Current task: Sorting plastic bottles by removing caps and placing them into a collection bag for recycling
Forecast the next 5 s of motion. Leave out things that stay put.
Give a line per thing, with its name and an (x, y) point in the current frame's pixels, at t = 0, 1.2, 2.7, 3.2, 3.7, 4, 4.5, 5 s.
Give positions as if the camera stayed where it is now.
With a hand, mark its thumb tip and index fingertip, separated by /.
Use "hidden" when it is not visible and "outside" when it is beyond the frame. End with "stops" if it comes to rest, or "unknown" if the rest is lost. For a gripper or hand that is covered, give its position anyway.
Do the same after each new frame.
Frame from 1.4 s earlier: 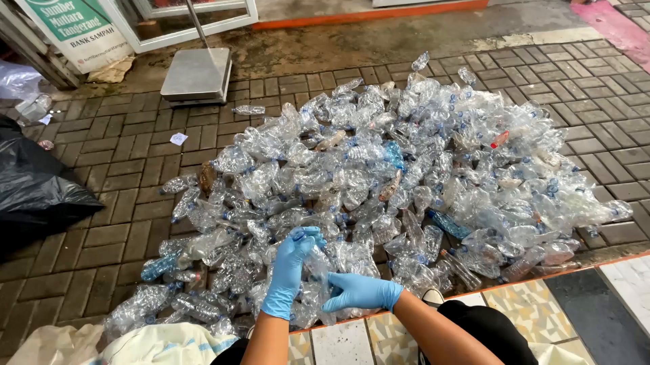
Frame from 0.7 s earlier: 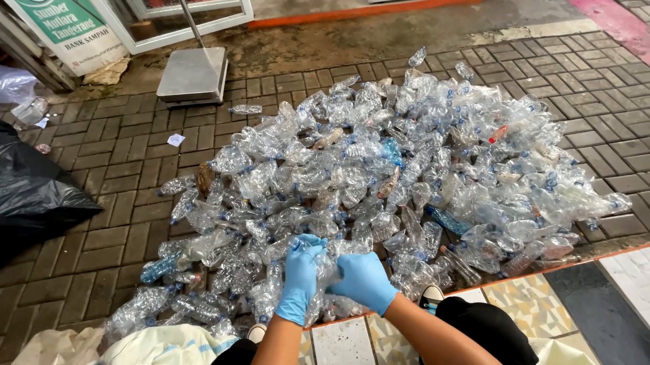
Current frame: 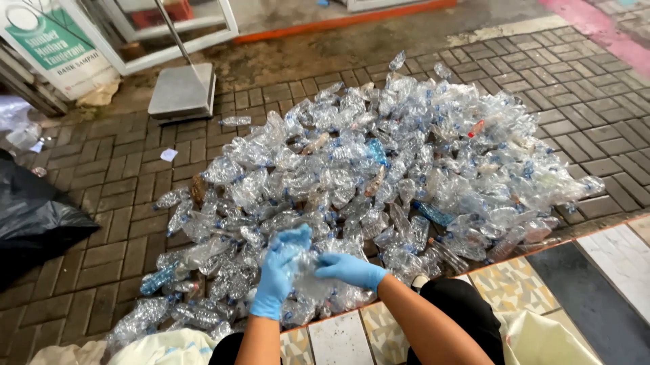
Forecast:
clear plastic bottle: (308, 266) (331, 364) (327, 358) outside outside (336, 352) (335, 361) outside
left hand: (295, 249)/(301, 233) (319, 312)/(322, 317) (322, 326)/(325, 330) (317, 331)/(319, 333) (336, 341)/(336, 343) (335, 326)/(337, 331) (328, 318)/(331, 311) (323, 325)/(319, 322)
right hand: (314, 274)/(313, 260) (335, 350)/(322, 347) (339, 328)/(325, 321) unknown

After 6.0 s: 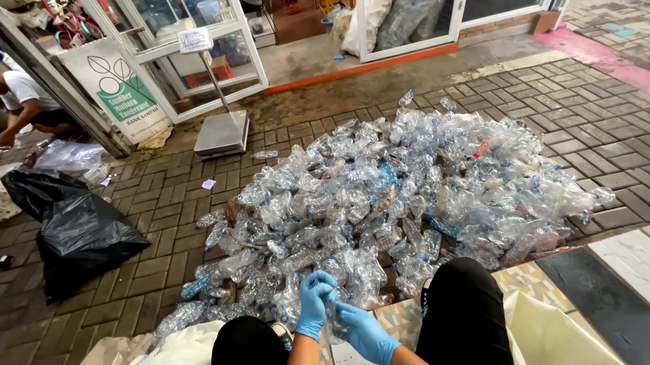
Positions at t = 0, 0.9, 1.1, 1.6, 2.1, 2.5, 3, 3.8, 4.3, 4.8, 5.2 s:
clear plastic bottle: (334, 319) hidden hidden (331, 278) (458, 210) (616, 307) (611, 364) hidden hidden hidden hidden
clear plastic bottle: hidden hidden hidden hidden hidden hidden hidden hidden hidden (321, 232) (334, 252)
left hand: (332, 291)/(333, 286) (346, 298)/(352, 291) (341, 292)/(345, 282) (331, 261)/(333, 253) (360, 266)/(362, 247) (362, 301)/(362, 290) (365, 301)/(365, 293) (353, 285)/(353, 275) (308, 236)/(308, 228) (309, 242)/(305, 229) (312, 258)/(310, 247)
right hand: (339, 313)/(330, 306) (343, 326)/(345, 326) (348, 313)/(348, 311) (334, 287)/(339, 284) (448, 231)/(463, 240) (584, 315)/(589, 318) (587, 363)/(598, 364) outside/(595, 355) (481, 225)/(493, 217) (375, 259)/(384, 259) (371, 297)/(370, 299)

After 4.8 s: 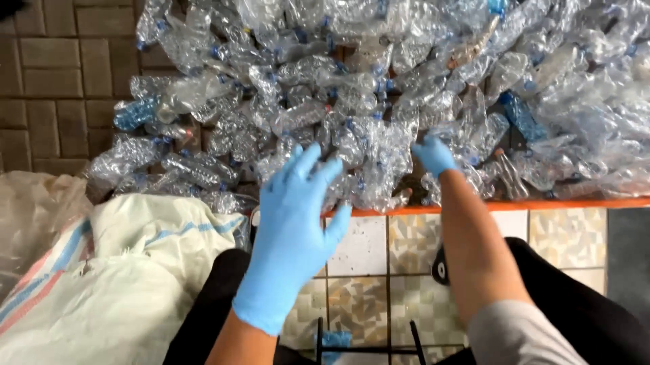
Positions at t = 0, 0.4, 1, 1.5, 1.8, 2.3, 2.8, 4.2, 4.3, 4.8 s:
clear plastic bottle: (378, 185) (373, 170) (497, 343) hidden outside outside outside outside outside hidden
left hand: (347, 201)/(340, 158) (341, 215)/(338, 179) (407, 232)/(410, 165) (410, 302)/(397, 232) (379, 300)/(372, 289) (369, 352)/(386, 338) (364, 276)/(360, 259) (387, 276)/(378, 283) (386, 276)/(376, 286) (379, 306)/(375, 315)
right hand: (413, 147)/(423, 147) (382, 182)/(379, 180) (424, 156)/(417, 163) (421, 251)/(398, 273) (392, 299)/(369, 344) (387, 331)/(365, 302) (356, 282)/(363, 280) (357, 310)/(383, 302) (367, 300)/(379, 289) (367, 323)/(371, 279)

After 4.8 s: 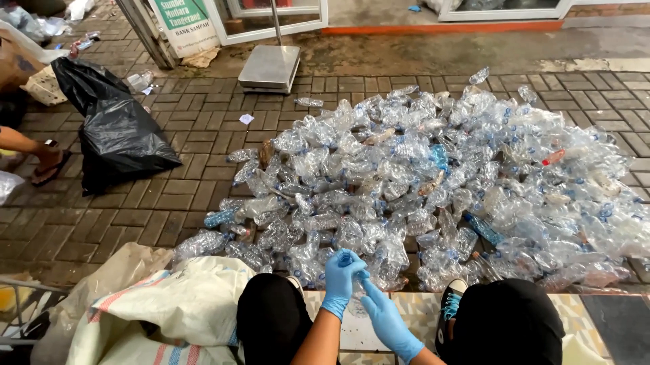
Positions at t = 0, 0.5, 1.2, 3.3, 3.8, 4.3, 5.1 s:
clear plastic bottle: (356, 284) (370, 318) (379, 296) (378, 285) (363, 279) (372, 306) (367, 288)
left hand: (364, 264)/(360, 265) (386, 294)/(380, 293) (384, 275)/(374, 285) (389, 267)/(386, 278) (363, 262)/(360, 268) (379, 280)/(375, 283) (367, 271)/(362, 280)
right hand: (360, 296)/(364, 277) (377, 332)/(352, 332) (349, 318)/(352, 295) unknown

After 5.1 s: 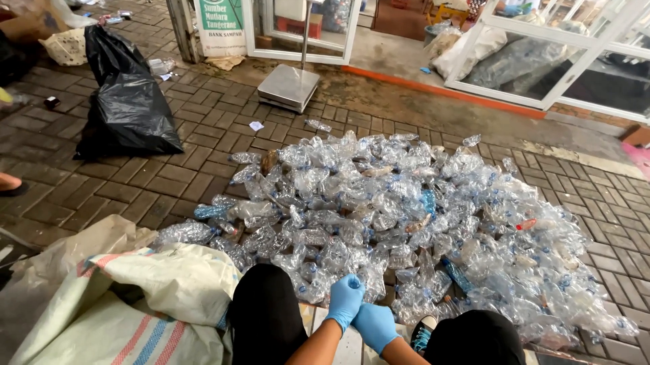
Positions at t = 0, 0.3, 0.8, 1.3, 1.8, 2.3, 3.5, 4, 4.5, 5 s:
clear plastic bottle: (357, 302) (360, 302) (371, 331) (368, 304) (350, 296) (359, 309) hidden (359, 311) (513, 276) outside
left hand: (363, 285)/(357, 292) (369, 284)/(363, 289) (395, 307)/(391, 307) (375, 283)/(372, 292) (347, 268)/(345, 276) (366, 278)/(358, 282) (370, 292)/(365, 304) (370, 301)/(363, 305) (390, 307)/(376, 269) (372, 324)/(369, 289)
right hand: (358, 319)/(360, 324) (351, 315)/(355, 316) (375, 331)/(358, 330) (359, 321)/(361, 319) (355, 306)/(358, 309) (369, 309)/(356, 306) (362, 331)/(360, 333) (345, 330)/(342, 330) (479, 269)/(481, 263) outside

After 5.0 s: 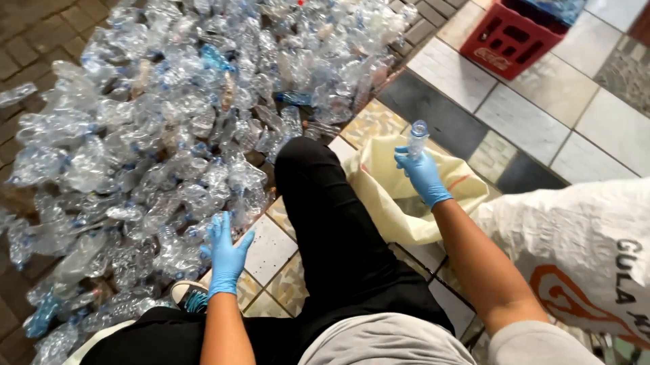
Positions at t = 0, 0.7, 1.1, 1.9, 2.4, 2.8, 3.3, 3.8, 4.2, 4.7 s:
clear plastic bottle: (415, 147) (403, 203) hidden hidden hidden hidden hidden hidden hidden hidden
clear plastic bottle: hidden hidden hidden (159, 244) (172, 243) (183, 202) (179, 188) (218, 229) (209, 199) (217, 217)
left hand: (255, 232)/(227, 211) (255, 237)/(232, 213) (134, 198)/(118, 177) (78, 239)/(40, 227) (141, 253)/(104, 236) (134, 205)/(110, 198) (162, 178)/(155, 173) (212, 207)/(204, 191) (233, 205)/(206, 193) (238, 236)/(260, 209)
right hand: (394, 155)/(396, 150) (408, 185)/(423, 173) (344, 109)/(348, 94) (159, 240)/(153, 224) (177, 251)/(185, 249) (199, 220)/(190, 216) (206, 213)/(193, 217) (196, 208)/(192, 204) (186, 179)/(187, 173) (190, 185)/(186, 194)

